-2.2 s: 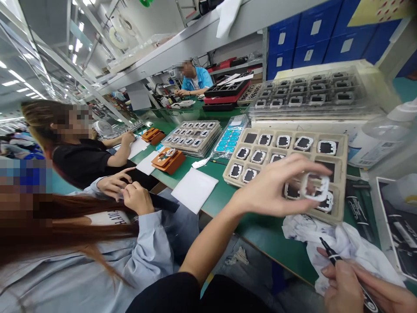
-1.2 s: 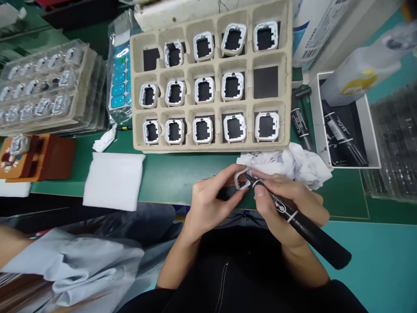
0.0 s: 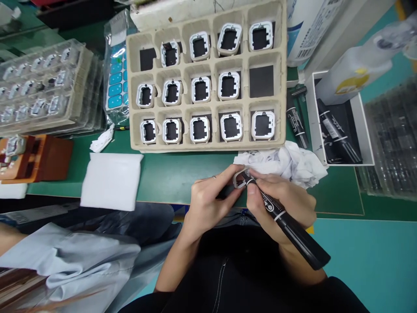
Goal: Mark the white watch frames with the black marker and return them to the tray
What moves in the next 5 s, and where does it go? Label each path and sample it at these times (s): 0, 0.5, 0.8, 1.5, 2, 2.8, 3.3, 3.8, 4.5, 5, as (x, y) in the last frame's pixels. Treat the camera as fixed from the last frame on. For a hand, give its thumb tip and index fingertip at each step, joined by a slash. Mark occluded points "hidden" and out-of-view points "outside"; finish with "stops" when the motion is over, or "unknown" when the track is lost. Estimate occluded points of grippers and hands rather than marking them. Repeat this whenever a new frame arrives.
white watch frame: (240, 178) (240, 178) (239, 179) (236, 178) (238, 179) (234, 181) (236, 181) (236, 181) (230, 175) (235, 186)
black marker: (284, 218) (287, 215) (292, 216) (284, 226) (282, 223) (290, 236) (286, 226) (286, 210) (287, 196) (294, 226)
stained white cloth: (285, 163) (285, 163) (285, 163) (285, 163) (285, 163) (285, 163) (285, 163) (285, 163) (273, 171) (277, 180)
left hand: (242, 184)/(245, 169) (242, 185)/(244, 170) (246, 190)/(243, 169) (244, 188)/(240, 170) (241, 187)/(243, 171) (247, 203)/(238, 171) (252, 205)/(239, 169) (249, 196)/(239, 169) (243, 190)/(231, 163) (244, 207)/(236, 172)
right hand: (248, 181)/(245, 188) (250, 181)/(247, 188) (250, 183)/(251, 189) (246, 189)/(245, 200) (247, 183)/(246, 192) (245, 201)/(247, 205) (250, 190)/(245, 198) unknown

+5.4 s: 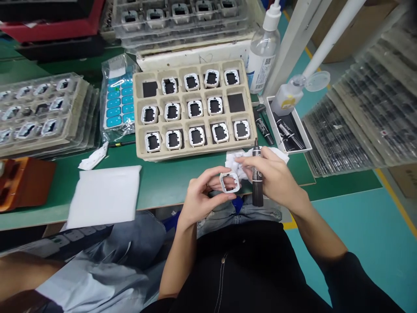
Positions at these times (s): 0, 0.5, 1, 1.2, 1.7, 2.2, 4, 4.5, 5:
white watch frame: (229, 183) (231, 179) (231, 177) (231, 177) (218, 179) (220, 175) (230, 167) (228, 169) (221, 171)
black marker: (257, 174) (291, 167) (324, 188) (335, 199) (288, 189) (307, 177) hidden hidden hidden
stained white cloth: (251, 161) (260, 167) (266, 167) (267, 168) (259, 166) (262, 168) hidden hidden hidden
left hand: (239, 200)/(229, 172) (239, 192)/(231, 169) (239, 189)/(231, 169) (240, 190)/(231, 169) (231, 190)/(213, 169) (232, 186)/(214, 167) (245, 189)/(231, 158) (242, 186)/(229, 160) (232, 184)/(217, 163)
right hand: (248, 167)/(238, 164) (270, 157)/(283, 150) (296, 177)/(309, 173) (301, 185)/(317, 182) (274, 178)/(272, 187) (286, 168)/(290, 165) unknown

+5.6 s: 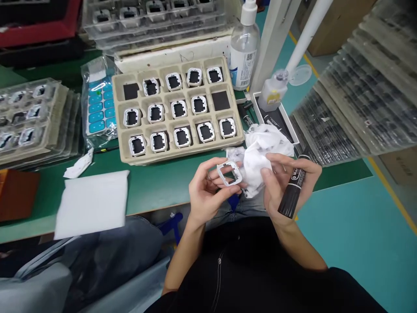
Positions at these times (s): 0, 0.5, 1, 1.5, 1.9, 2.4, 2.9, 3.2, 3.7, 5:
white watch frame: (229, 173) (234, 171) (236, 170) (239, 170) stops
black marker: (295, 186) (283, 185) (283, 184) (282, 175) (274, 169) (271, 166) (281, 162) (283, 161) (282, 162) (269, 174)
stained white cloth: (262, 155) (263, 150) (260, 151) (259, 148) (256, 146) (253, 148) (255, 149) (256, 148) (256, 148) (258, 145)
left hand: (244, 188)/(225, 163) (248, 185)/(230, 161) (246, 184)/(232, 160) (250, 183)/(240, 161) (249, 183)/(243, 157) (247, 182)/(246, 157) (249, 183)/(242, 156) (250, 181)/(242, 158) stops
right hand: (259, 170)/(288, 162) (254, 174)/(272, 168) (250, 174)/(274, 172) (253, 165)/(270, 160) (246, 168)/(261, 158) (245, 166)/(253, 156) (247, 165)/(266, 155) (251, 163)/(270, 152) (253, 162)/(269, 152) (243, 166)/(255, 164)

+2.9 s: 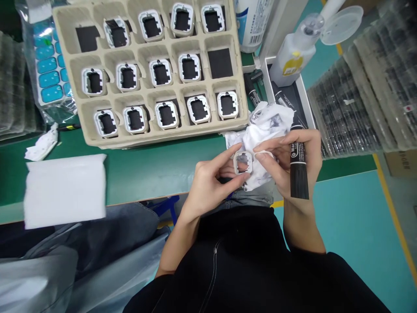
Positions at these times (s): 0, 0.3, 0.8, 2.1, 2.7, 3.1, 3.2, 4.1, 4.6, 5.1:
black marker: (298, 158) (300, 156) (299, 158) (279, 172) (284, 164) (282, 170) (278, 171) (291, 177) (289, 175) (300, 188)
stained white cloth: (264, 137) (264, 136) (264, 135) (268, 132) (267, 130) (268, 131) (268, 131) (270, 133) (269, 133) (273, 136)
left hand: (250, 177)/(245, 144) (252, 176)/(244, 147) (253, 176)/(242, 149) (251, 175)/(243, 150) (253, 176)/(244, 151) (254, 177)/(244, 151) (254, 176)/(244, 150) (252, 174)/(243, 149) (253, 174)/(243, 149) (254, 179)/(242, 152)
right hand: (251, 158)/(278, 146) (257, 154)/(284, 143) (259, 153)/(283, 143) (246, 158)/(263, 158) (248, 156)/(272, 148) (249, 160)/(263, 153) (248, 159)/(258, 155) (259, 163)/(280, 160) (252, 166)/(277, 162) (253, 168)/(287, 164)

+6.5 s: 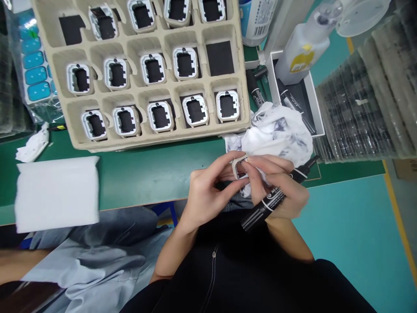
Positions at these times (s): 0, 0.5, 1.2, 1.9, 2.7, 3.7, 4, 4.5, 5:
white watch frame: (240, 168) (240, 167) (241, 168) (242, 169) (240, 167) (210, 166) (210, 164) stops
black marker: (277, 196) (281, 193) (275, 188) (274, 191) (307, 181) (253, 198) (256, 195) (254, 193) (250, 199)
left hand: (253, 184)/(244, 155) (251, 181)/(245, 154) (250, 181)/(247, 155) (249, 182)/(249, 155) (255, 186)/(243, 153) (228, 178)/(208, 154) (224, 173)/(212, 154) (221, 171)/(214, 155) (219, 171)/(213, 155)
right hand: (244, 162)/(252, 186) (248, 167)/(250, 180) (248, 170)/(252, 187) (249, 174)/(252, 191) (271, 155)/(282, 165) (224, 175)/(234, 170) (220, 175)/(222, 189) (221, 170)/(222, 186) (216, 174)/(219, 186)

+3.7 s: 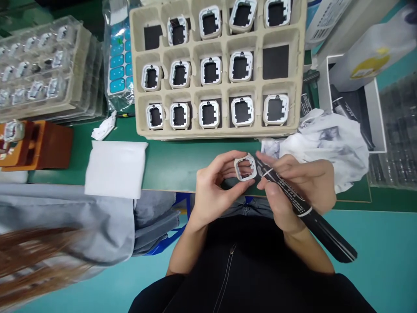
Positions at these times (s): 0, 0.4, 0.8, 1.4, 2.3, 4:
black marker: (302, 209) (296, 206) (296, 203) (289, 208) (295, 207) (303, 209)
left hand: (263, 183)/(245, 156) (259, 177)/(247, 156) (254, 175)/(249, 157) (251, 174)/(248, 158) (252, 177)/(251, 159) (262, 187)/(253, 158)
right hand: (268, 180)/(280, 177) (256, 178)/(258, 193) (259, 173)/(258, 189) (252, 177)/(255, 190) (258, 176)/(262, 184) (263, 182)/(268, 189)

